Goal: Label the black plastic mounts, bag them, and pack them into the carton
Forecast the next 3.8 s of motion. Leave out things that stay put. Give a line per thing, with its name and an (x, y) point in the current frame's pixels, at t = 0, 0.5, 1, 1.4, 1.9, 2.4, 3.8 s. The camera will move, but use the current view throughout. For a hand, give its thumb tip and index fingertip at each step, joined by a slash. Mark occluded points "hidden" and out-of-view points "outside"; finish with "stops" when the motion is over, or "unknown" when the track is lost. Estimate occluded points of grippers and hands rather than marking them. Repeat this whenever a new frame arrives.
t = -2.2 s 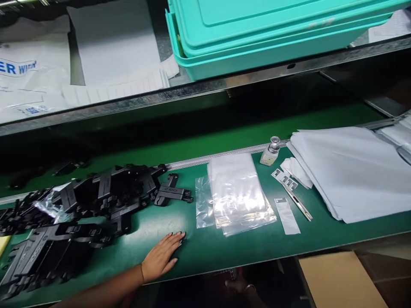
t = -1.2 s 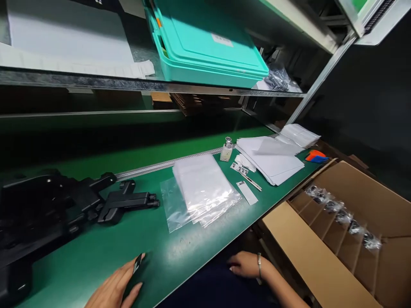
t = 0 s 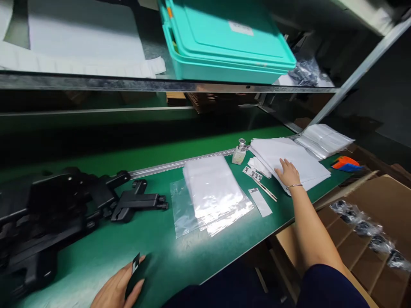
small label sticker: (136, 263) (148, 248) (145, 237) (144, 238) (149, 238) (151, 238) (64, 260)
left hand: (140, 282)/(140, 259) (149, 263)/(151, 245) (149, 254)/(149, 236) (150, 254)/(152, 238) (153, 255)/(155, 238) (153, 256)/(156, 240) (88, 282)/(74, 264)
right hand: (278, 173)/(279, 166) (218, 179)/(216, 169) (218, 173)/(220, 176) (230, 175)/(231, 171) (233, 169)/(230, 169) (195, 187)/(201, 181) (204, 207)/(209, 200)

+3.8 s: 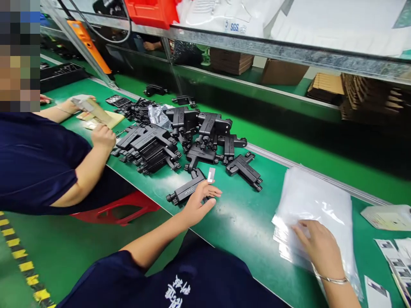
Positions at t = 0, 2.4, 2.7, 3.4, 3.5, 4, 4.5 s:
black plastic mount: (245, 169) (274, 227) (264, 220) (270, 226) (271, 226) (289, 256) (286, 244)
small label sticker: (211, 175) (254, 173) (250, 171) (253, 177) (257, 177) (291, 193) (279, 186)
left hand: (212, 198)/(213, 182) (265, 227)/(258, 183) (263, 214)/(252, 179) (268, 232)/(254, 186) (273, 226)/(256, 185) (303, 263)/(295, 202) (283, 212)/(282, 192)
right hand: (292, 227)/(297, 225) (299, 226)/(276, 225) (296, 234)/(286, 230) (302, 246)/(298, 227) (290, 249)/(293, 226) (300, 234)/(285, 229) unknown

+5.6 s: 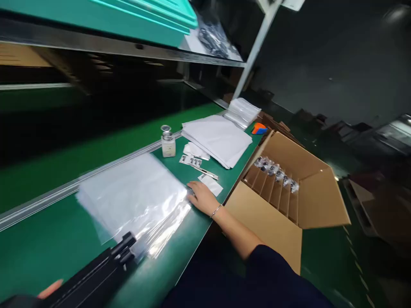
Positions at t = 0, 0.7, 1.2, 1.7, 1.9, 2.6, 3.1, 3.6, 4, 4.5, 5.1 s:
black plastic mount: hidden (134, 251) (84, 295) (81, 297) (88, 294) (82, 299) (71, 303) outside outside outside outside
right hand: (189, 196)/(187, 186) (141, 231)/(149, 235) (136, 241)/(132, 241) (136, 258)/(129, 233) (132, 274)/(126, 245) (128, 276)/(117, 245) (125, 269)/(119, 242) (125, 253)/(121, 245) (127, 257)/(122, 246) (134, 247)/(131, 240) (131, 252)/(126, 244)

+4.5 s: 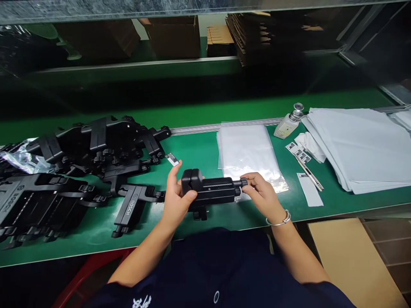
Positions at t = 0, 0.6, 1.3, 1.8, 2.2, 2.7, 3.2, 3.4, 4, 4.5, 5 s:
black plastic mount: (209, 191) (209, 194) (208, 191) (213, 184) (215, 182) (203, 175) (207, 175) (213, 177) (231, 187) (232, 187) (220, 187)
small label sticker: (172, 159) (179, 164) (179, 163) (182, 160) (176, 158) (180, 158) (184, 157) (186, 156) (192, 148) (179, 159) (192, 170)
left hand: (196, 190)/(180, 162) (193, 179)/(186, 165) (190, 175)/(185, 164) (193, 170)/(191, 161) (193, 173)/(188, 159) (178, 160)/(190, 160) (185, 159)/(198, 163) (189, 161)/(199, 157) (220, 181)/(205, 147) (209, 206)/(191, 155) (194, 181)/(205, 170)
right hand: (242, 186)/(240, 180) (239, 187)/(236, 180) (241, 185)/(237, 176) (235, 184)/(233, 178) (238, 178)/(235, 176) (224, 193)/(221, 183) (205, 207)/(206, 203) (224, 196)/(226, 176) (242, 177)/(232, 180) (239, 200)/(243, 178) (241, 189)/(240, 179)

